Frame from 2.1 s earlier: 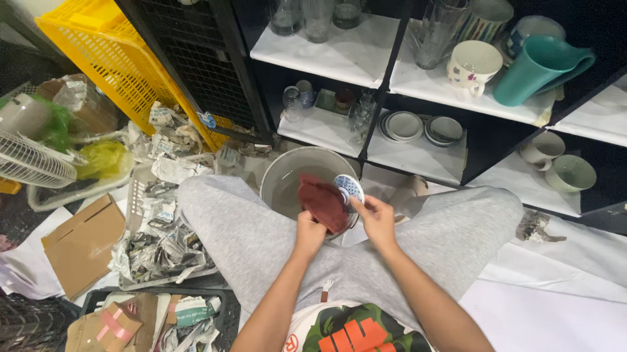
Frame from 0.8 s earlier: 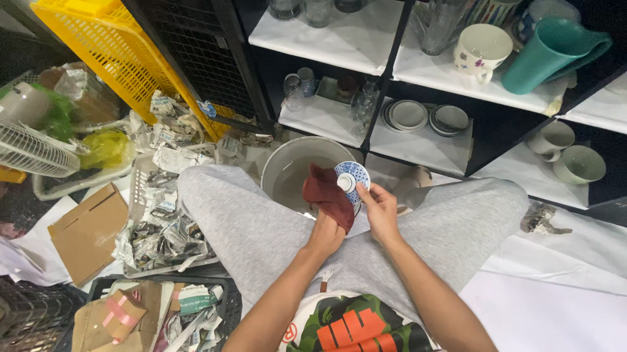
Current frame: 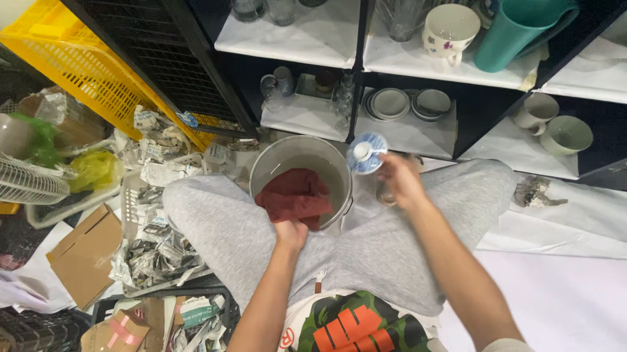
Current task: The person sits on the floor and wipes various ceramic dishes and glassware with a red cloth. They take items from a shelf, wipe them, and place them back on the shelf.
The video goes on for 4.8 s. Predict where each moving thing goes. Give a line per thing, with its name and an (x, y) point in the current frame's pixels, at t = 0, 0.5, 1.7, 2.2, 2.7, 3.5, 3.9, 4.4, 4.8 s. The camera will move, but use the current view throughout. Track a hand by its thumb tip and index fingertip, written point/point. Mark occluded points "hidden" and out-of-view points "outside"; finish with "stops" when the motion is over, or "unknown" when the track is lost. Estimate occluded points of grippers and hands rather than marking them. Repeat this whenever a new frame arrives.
red cloth: (294, 198) (302, 198) (303, 199) (290, 196) (290, 206) (270, 203) (252, 208) (274, 197) (269, 199)
small blue-and-white ceramic dish: (366, 154) (437, 97) (432, 93) (426, 99) stops
small clear fluted glass: (342, 104) (342, 104) (342, 104) (342, 104) (344, 100) (304, 150) (302, 163) (295, 171) (299, 201)
left hand: (276, 198)/(288, 187) (284, 199)/(293, 189) (285, 199)/(299, 194) (314, 199)/(305, 189) (311, 215)/(305, 198) (279, 201)/(270, 193) (268, 207)/(262, 201) (296, 201)/(297, 192) (269, 192)/(264, 186)
right hand: (384, 155)/(377, 155) (435, 110)/(436, 106) (423, 112)/(426, 99) (364, 140)/(363, 133) (325, 136)/(335, 115) (316, 141)/(313, 139) (317, 160)/(313, 160) (312, 166)/(306, 166) (297, 189)/(293, 189)

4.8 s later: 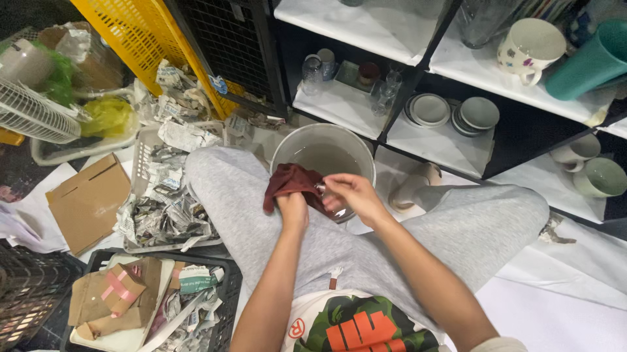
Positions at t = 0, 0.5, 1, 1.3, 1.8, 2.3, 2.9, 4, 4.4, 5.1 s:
red cloth: (294, 186) (298, 191) (312, 193) (313, 194) (334, 208) (334, 208) (330, 200) (335, 211) (319, 199) (314, 196)
small clear fluted glass: (327, 194) (325, 205) (330, 198) (333, 193) (338, 201) (343, 196) (356, 181) (352, 192) (351, 190) (338, 193)
left hand: (296, 179)/(291, 171) (307, 181)/(308, 176) (311, 182)/(319, 178) (318, 183)/(330, 183) (328, 180)/(343, 193) (334, 187)/(340, 184) (314, 179)/(328, 173) (336, 197)/(344, 194) (326, 191)/(332, 188) (323, 187)/(327, 186)
right hand: (332, 182)/(326, 182) (330, 218)/(328, 200) (334, 217)/(329, 205) (330, 224)/(326, 212) (324, 233)/(341, 176) (336, 218)/(355, 172) (366, 182)/(377, 169) (363, 189)/(367, 184) (349, 199)/(353, 177) (356, 192)/(349, 196)

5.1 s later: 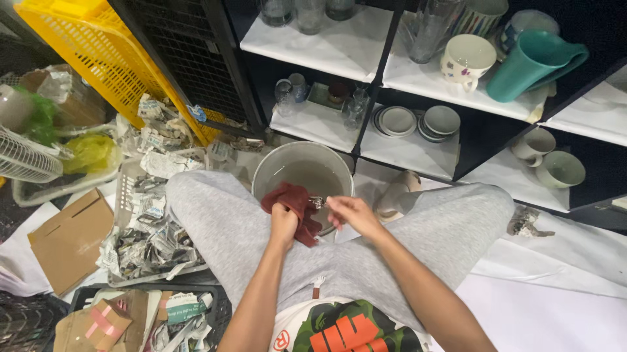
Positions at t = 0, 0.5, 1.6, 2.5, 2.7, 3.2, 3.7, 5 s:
red cloth: (294, 207) (304, 218) (317, 227) (316, 215) (310, 213) (319, 227) stops
small clear fluted glass: (315, 202) (319, 206) (328, 210) (306, 198) (287, 191) (323, 200) (416, 122) (416, 32)
left hand: (301, 198)/(306, 198) (295, 193)/(306, 202) (307, 204)/(323, 205) (324, 214)/(327, 212) (300, 198)/(305, 193) (328, 225)/(330, 214) (306, 207)/(321, 201) (307, 207)/(321, 204)
right hand: (331, 200)/(326, 205) (315, 210)/(324, 199) (337, 203)/(341, 200) (337, 205)/(316, 213) (335, 198)/(331, 215) (324, 213)/(321, 204) (399, 132)/(408, 118) (399, 54)/(406, 44)

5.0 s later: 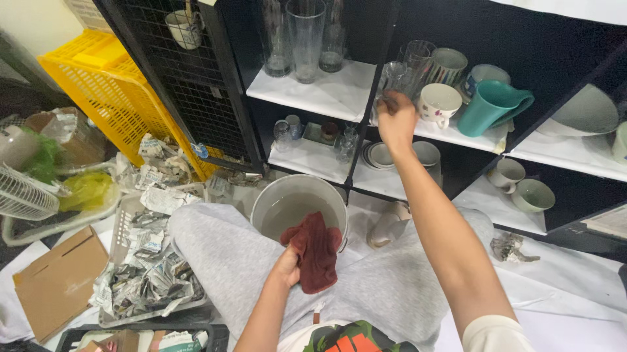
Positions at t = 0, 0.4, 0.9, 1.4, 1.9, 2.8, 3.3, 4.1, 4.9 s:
red cloth: (315, 250) (314, 254) (315, 254) (315, 253) (315, 253) (306, 247) (290, 259) (294, 248) (288, 240)
small clear fluted glass: (346, 143) (346, 143) (346, 143) (346, 143) (346, 143) (346, 143) (346, 143) (347, 143) (303, 204)
left hand: (303, 235)/(316, 233) (304, 237)/(318, 234) (308, 237)/(318, 232) (310, 238)/(317, 232) (311, 237)/(319, 232) (304, 249)/(305, 234) (303, 246)/(304, 231) (315, 235)/(317, 230) (280, 225)/(294, 214)
right hand: (381, 101)/(386, 93) (381, 103)/(385, 93) (380, 109)/(383, 93) (378, 109)/(384, 92) (379, 111)/(384, 92) (365, 150)/(361, 145) (327, 171)/(341, 151) (331, 173)/(340, 157) (315, 220)/(314, 206)

